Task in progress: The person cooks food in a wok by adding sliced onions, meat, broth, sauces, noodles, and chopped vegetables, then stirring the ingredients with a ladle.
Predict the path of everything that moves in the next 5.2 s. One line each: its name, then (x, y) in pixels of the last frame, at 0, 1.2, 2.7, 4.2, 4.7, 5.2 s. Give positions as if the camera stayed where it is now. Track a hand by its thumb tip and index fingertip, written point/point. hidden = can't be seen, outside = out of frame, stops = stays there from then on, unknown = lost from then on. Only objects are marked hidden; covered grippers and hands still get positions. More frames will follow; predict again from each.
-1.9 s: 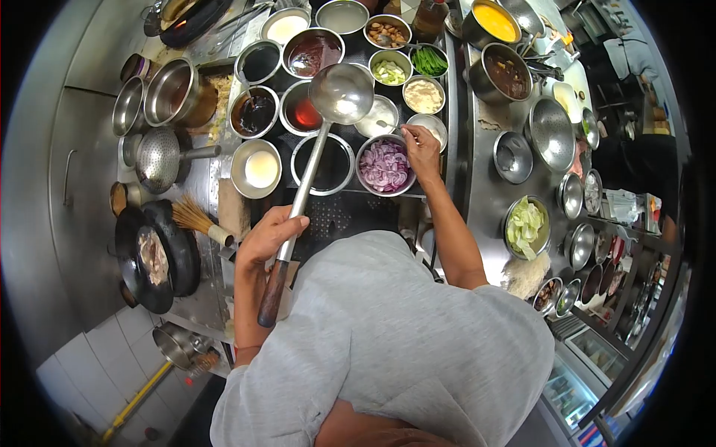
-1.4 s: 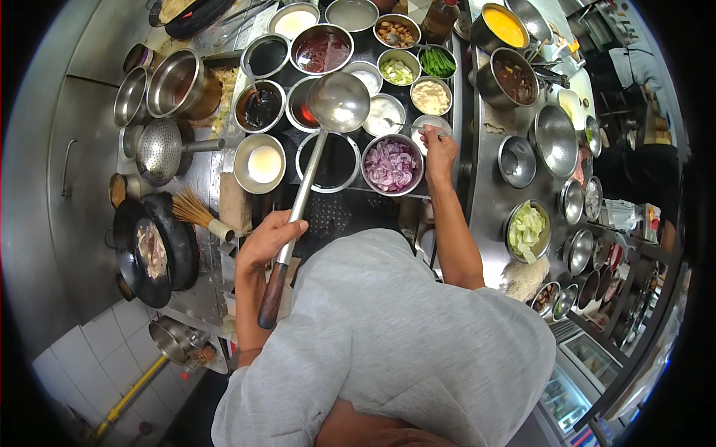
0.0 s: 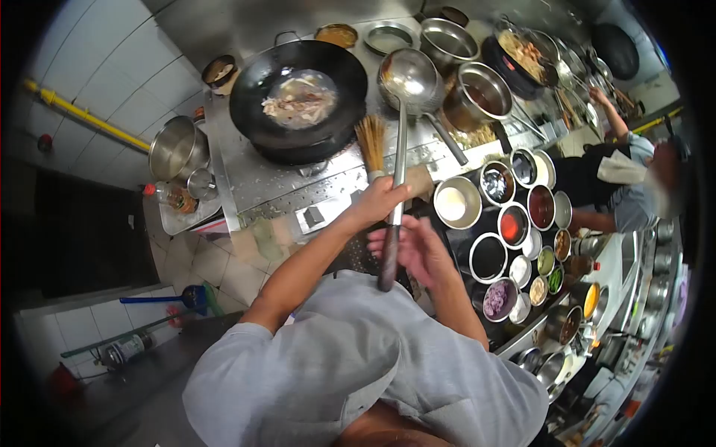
long steel ladle with wooden handle: (402, 145) (400, 109) (542, 198) (540, 187) (365, 115) (332, 103)
left hand: (409, 187)/(400, 202) (389, 217)/(391, 219) (390, 182)/(399, 180) (309, 247)/(309, 252) (270, 228)/(270, 231) (210, 225)/(202, 225)
right hand: (421, 218)/(390, 220) (423, 195)/(421, 172) (526, 242)/(532, 232) (526, 240)/(528, 227) (404, 171)/(394, 156) (359, 139)/(354, 118)

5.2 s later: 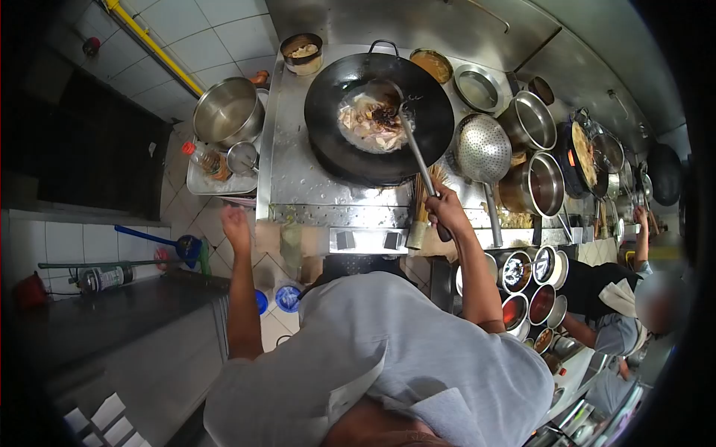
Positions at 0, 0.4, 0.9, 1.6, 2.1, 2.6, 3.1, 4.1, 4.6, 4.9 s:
long steel ladle with wooden handle: (415, 151) (437, 152) (386, 163) (400, 157) (401, 161) (412, 162) (413, 176) (422, 153) (426, 143) (406, 161)
plastic sauce bottle with red cap: (208, 161) (208, 160) (203, 154) (167, 179) (230, 171) (310, 149) (305, 138) (304, 144) (273, 149) (199, 166)
left hand: (241, 209)/(231, 205) (220, 160)/(201, 158) (214, 151)/(196, 154) (174, 173)/(154, 169) (238, 169)/(223, 151) (321, 164)/(306, 141) (329, 151)/(324, 127) (322, 153)/(311, 132) (291, 144)/(262, 132) (210, 154)/(192, 156)
right hand: (427, 201)/(429, 174) (442, 221)/(451, 193) (412, 197)/(408, 195) (442, 233)/(435, 196) (440, 237)/(437, 203) (435, 235)/(434, 205) (438, 242)/(435, 215) unknown

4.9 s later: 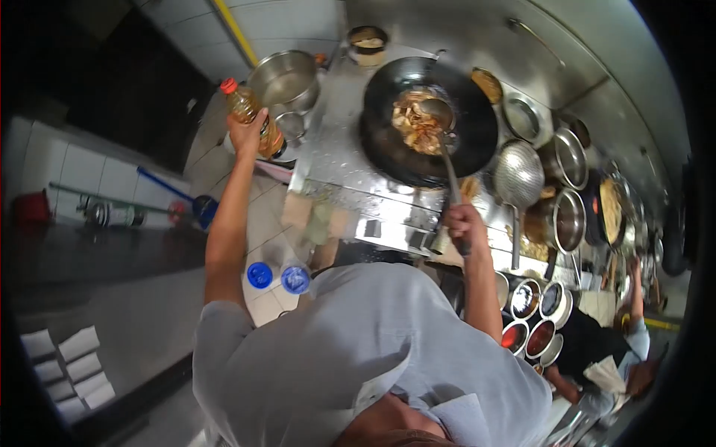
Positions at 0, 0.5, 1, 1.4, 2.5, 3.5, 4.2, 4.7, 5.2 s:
long steel ladle with wooden handle: (450, 165) (460, 158) (444, 144) (441, 157) stops
left hand: (265, 111)/(245, 109) (252, 116)/(233, 120) (268, 122)/(247, 118) (267, 175)/(247, 172) (311, 236)/(307, 229) (331, 239)/(327, 229) (377, 230)/(379, 227) (414, 310)/(414, 307) outside
right hand: (459, 207)/(450, 194) (462, 201)/(463, 178) (451, 208)/(458, 176) (446, 275)/(441, 275) (456, 254)/(453, 250) (456, 252)/(452, 249) (414, 320)/(415, 319) (373, 442)/(370, 439) outside

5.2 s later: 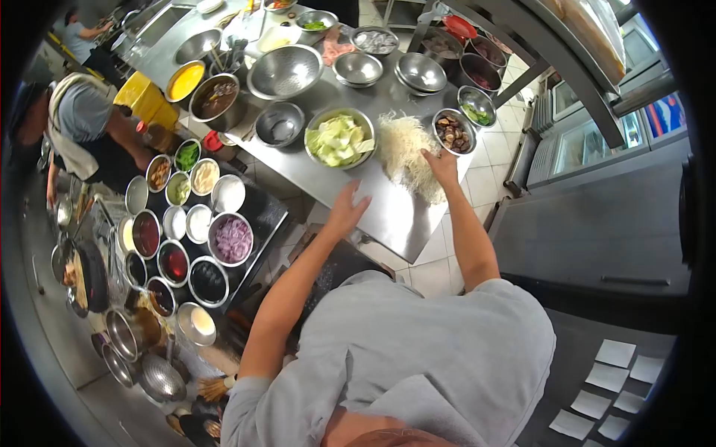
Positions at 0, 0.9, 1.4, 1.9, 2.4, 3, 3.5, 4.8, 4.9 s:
bundle of white rice noodles: (411, 156) (429, 162) (257, 251) outside outside outside outside stops
left hand: (368, 197)/(361, 183) (409, 169)/(401, 165) (247, 284)/(242, 269) outside outside outside outside outside/(244, 442) outside/(244, 441)
right hand: (422, 151)/(437, 159) (444, 168)/(446, 158) (277, 245)/(273, 210) outside outside (230, 417)/(216, 421) (223, 428)/(213, 427) (227, 422)/(219, 422) (228, 424)/(219, 423)

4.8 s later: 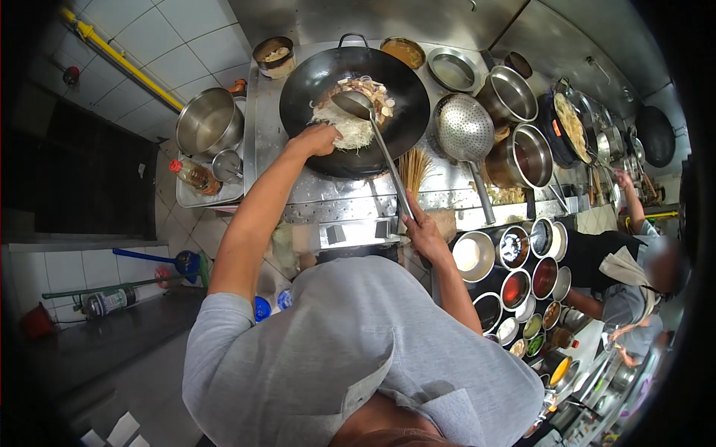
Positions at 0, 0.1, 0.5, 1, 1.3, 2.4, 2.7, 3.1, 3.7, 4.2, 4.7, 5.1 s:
long steel ladle with wooden handle: (386, 154) (386, 154) (386, 153) (385, 152) (384, 151) (383, 151) (383, 151) (384, 151) (257, 112) (213, 127) (217, 122) (289, 111)
bundle of white rice noodles: (347, 125) (347, 125) (346, 125) (347, 125) (346, 126) (346, 126) (346, 126) (347, 127) (334, 114) (329, 111) (336, 117) (343, 114)
left hand: (324, 144)/(340, 138) (325, 145)/(340, 138) (327, 146)/(340, 138) (327, 145)/(342, 138) (328, 146)/(342, 139) (329, 146)/(342, 139) (329, 146)/(342, 139) (330, 146)/(342, 139) (342, 151)/(350, 136) (323, 120)/(335, 106) (342, 146)/(337, 144) (340, 147)/(344, 141)
right hand: (405, 218)/(409, 193) (405, 219)/(408, 194) (404, 219)/(409, 195) (404, 218)/(409, 193) (403, 215)/(408, 189) (404, 217)/(409, 191) (403, 218)/(409, 193) (403, 218)/(409, 192) (291, 144)/(286, 125) (221, 135)/(223, 135) (233, 127)/(234, 125) (343, 137)/(329, 125)

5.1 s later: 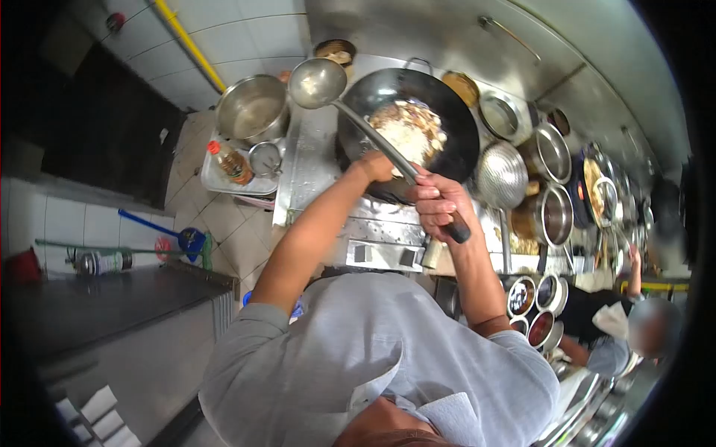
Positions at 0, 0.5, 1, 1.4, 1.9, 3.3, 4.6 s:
long steel ladle with wooden handle: (369, 132) (460, 162) (455, 180) (437, 177) (446, 172) stops
left hand: (391, 172)/(396, 166) (384, 171)/(395, 165) (387, 169)/(392, 163) (390, 165)/(394, 162) (382, 165)/(391, 162) (381, 164)/(384, 166) (377, 167)/(381, 170)
right hand: (424, 177)/(411, 160) (460, 217)/(471, 188) (461, 250)/(468, 217) (447, 244)/(454, 210) (454, 247)/(462, 213) (455, 234)/(459, 203) (452, 237)/(458, 202)

